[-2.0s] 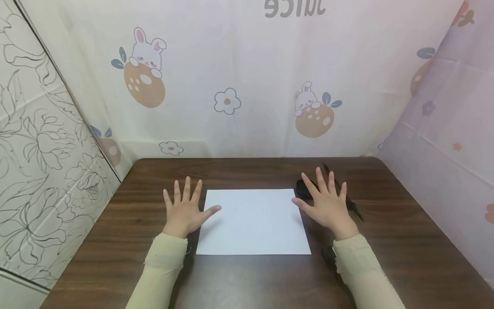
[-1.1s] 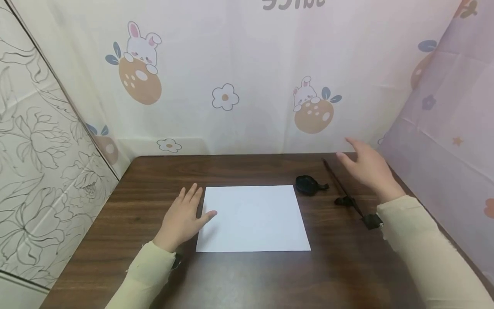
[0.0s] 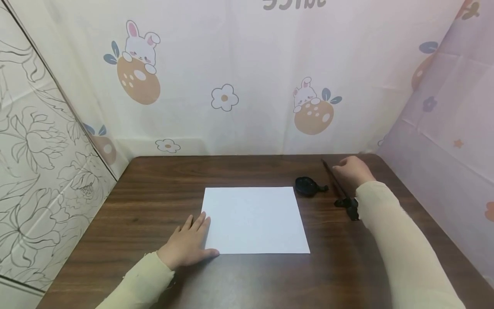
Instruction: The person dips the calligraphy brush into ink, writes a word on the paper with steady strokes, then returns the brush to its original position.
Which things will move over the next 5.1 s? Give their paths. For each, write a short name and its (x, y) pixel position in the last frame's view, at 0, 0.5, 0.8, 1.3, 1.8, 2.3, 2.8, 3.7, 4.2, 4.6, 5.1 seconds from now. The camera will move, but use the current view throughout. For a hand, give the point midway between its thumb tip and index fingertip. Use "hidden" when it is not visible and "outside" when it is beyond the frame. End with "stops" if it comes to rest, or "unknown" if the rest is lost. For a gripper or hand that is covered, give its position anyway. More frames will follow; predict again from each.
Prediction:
dark calligraphy brush: (340, 187) (340, 187) (339, 186) (340, 186) (343, 180) (347, 167) (355, 150) (365, 128) (354, 143) (346, 153) (343, 155)
right hand: (346, 167) (347, 182) (349, 187) (350, 188) (354, 184) (353, 162) (361, 145) (370, 129) (360, 145) (353, 152) (348, 154)

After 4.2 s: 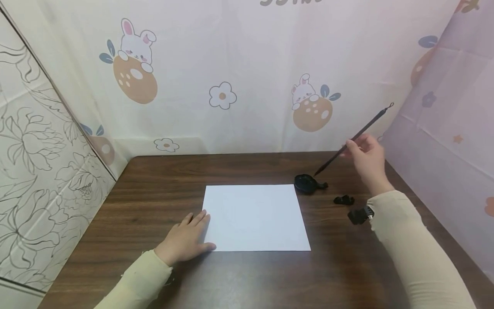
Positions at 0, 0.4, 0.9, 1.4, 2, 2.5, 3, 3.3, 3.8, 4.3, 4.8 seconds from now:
dark calligraphy brush: (353, 140) (345, 150) (342, 152) (342, 150) (337, 148) (341, 145) (337, 137) (328, 131) (298, 130) (268, 136) (246, 151)
right hand: (359, 142) (352, 149) (347, 151) (347, 149) (343, 147) (345, 145) (341, 138) (330, 132) (301, 132) (271, 142) (249, 153)

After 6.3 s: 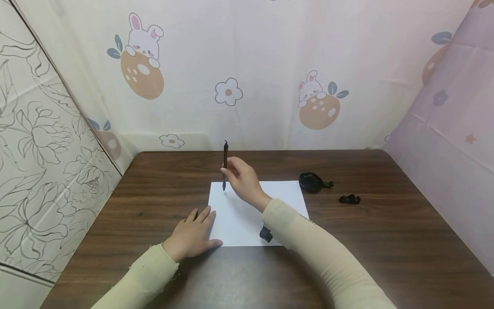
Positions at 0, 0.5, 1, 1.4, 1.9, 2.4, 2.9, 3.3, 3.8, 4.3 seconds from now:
dark calligraphy brush: (225, 167) (223, 170) (223, 172) (222, 173) (220, 176) (219, 179) (222, 170) (230, 163) stops
right hand: (229, 169) (227, 171) (227, 173) (226, 175) (224, 179) (223, 183) (226, 175) (234, 166) stops

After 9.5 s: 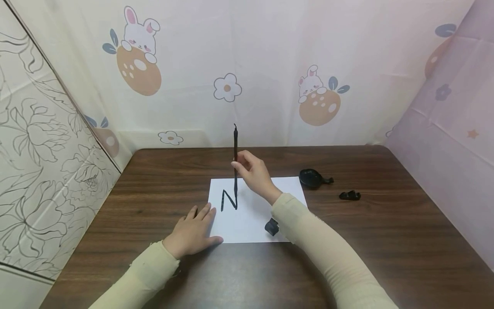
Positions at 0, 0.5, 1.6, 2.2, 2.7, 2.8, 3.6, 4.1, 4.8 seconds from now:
dark calligraphy brush: (235, 160) (237, 159) (241, 155) (247, 157) (246, 161) (245, 161) (245, 163) (246, 165) (249, 168)
right hand: (240, 162) (241, 160) (245, 157) (250, 159) (249, 163) (249, 164) (248, 166) (250, 168) (253, 172)

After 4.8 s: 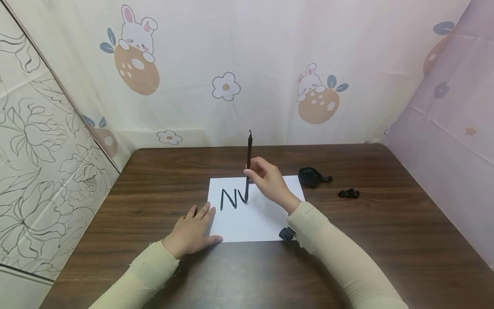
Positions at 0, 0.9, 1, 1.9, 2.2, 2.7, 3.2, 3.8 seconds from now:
right hand: (252, 171) (256, 172) (256, 171) (256, 169) (256, 167) (258, 166) stops

